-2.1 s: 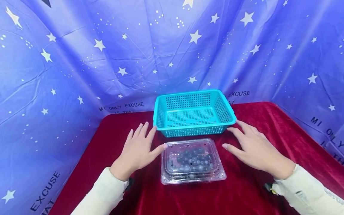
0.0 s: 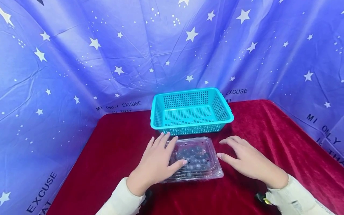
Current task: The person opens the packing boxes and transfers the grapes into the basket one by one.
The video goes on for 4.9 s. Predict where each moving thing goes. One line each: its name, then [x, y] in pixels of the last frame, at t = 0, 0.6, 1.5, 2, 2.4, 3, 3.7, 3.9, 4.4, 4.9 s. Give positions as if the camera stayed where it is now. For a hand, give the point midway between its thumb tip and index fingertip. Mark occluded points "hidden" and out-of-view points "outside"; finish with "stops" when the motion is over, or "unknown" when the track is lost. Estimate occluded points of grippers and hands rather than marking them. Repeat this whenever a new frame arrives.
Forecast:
left hand: [185, 149] [196, 155] [212, 168] [209, 167] [208, 167] [207, 164] stops
right hand: [223, 150] [221, 155] [222, 161] [223, 164] [222, 163] [224, 167] [227, 172] stops

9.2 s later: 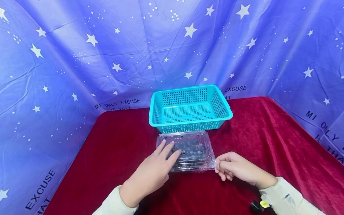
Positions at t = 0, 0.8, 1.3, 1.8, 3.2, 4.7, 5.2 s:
left hand: [178, 161] [179, 162] [178, 161] [178, 162] [174, 151] [163, 128] [163, 120]

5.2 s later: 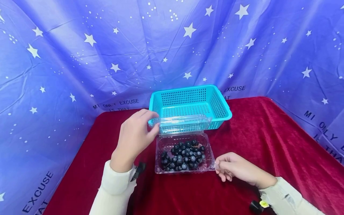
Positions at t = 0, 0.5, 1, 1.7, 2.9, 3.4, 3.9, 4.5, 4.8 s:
right hand: [225, 171] [225, 167] [221, 159] [207, 139] [204, 145] [203, 146] [203, 149] stops

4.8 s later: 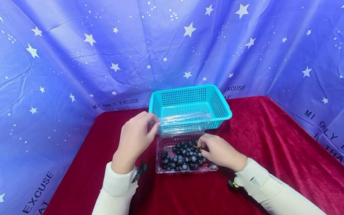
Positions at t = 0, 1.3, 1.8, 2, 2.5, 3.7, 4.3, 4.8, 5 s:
small bunch of dark grapes: [186, 147] [187, 147] [188, 146] [188, 146] [189, 148] [193, 145] [196, 142] [198, 140] [198, 139]
right hand: [205, 151] [206, 152] [207, 148] [207, 146] [209, 150] [208, 141] [211, 139] stops

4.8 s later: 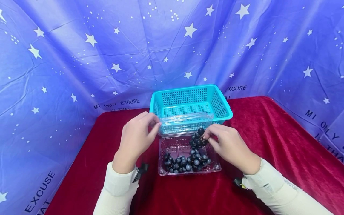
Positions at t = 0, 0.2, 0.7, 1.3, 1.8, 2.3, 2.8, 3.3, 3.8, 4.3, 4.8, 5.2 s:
small bunch of dark grapes: [198, 140] [199, 139] [200, 138] [201, 137] [201, 137] [202, 136] [204, 134] [206, 131] [209, 129] [213, 127] [215, 123] [218, 119]
right hand: [212, 137] [212, 137] [214, 136] [215, 135] [216, 134] [217, 134] [220, 131] [223, 128] [226, 127] [231, 124] [235, 121] [236, 115]

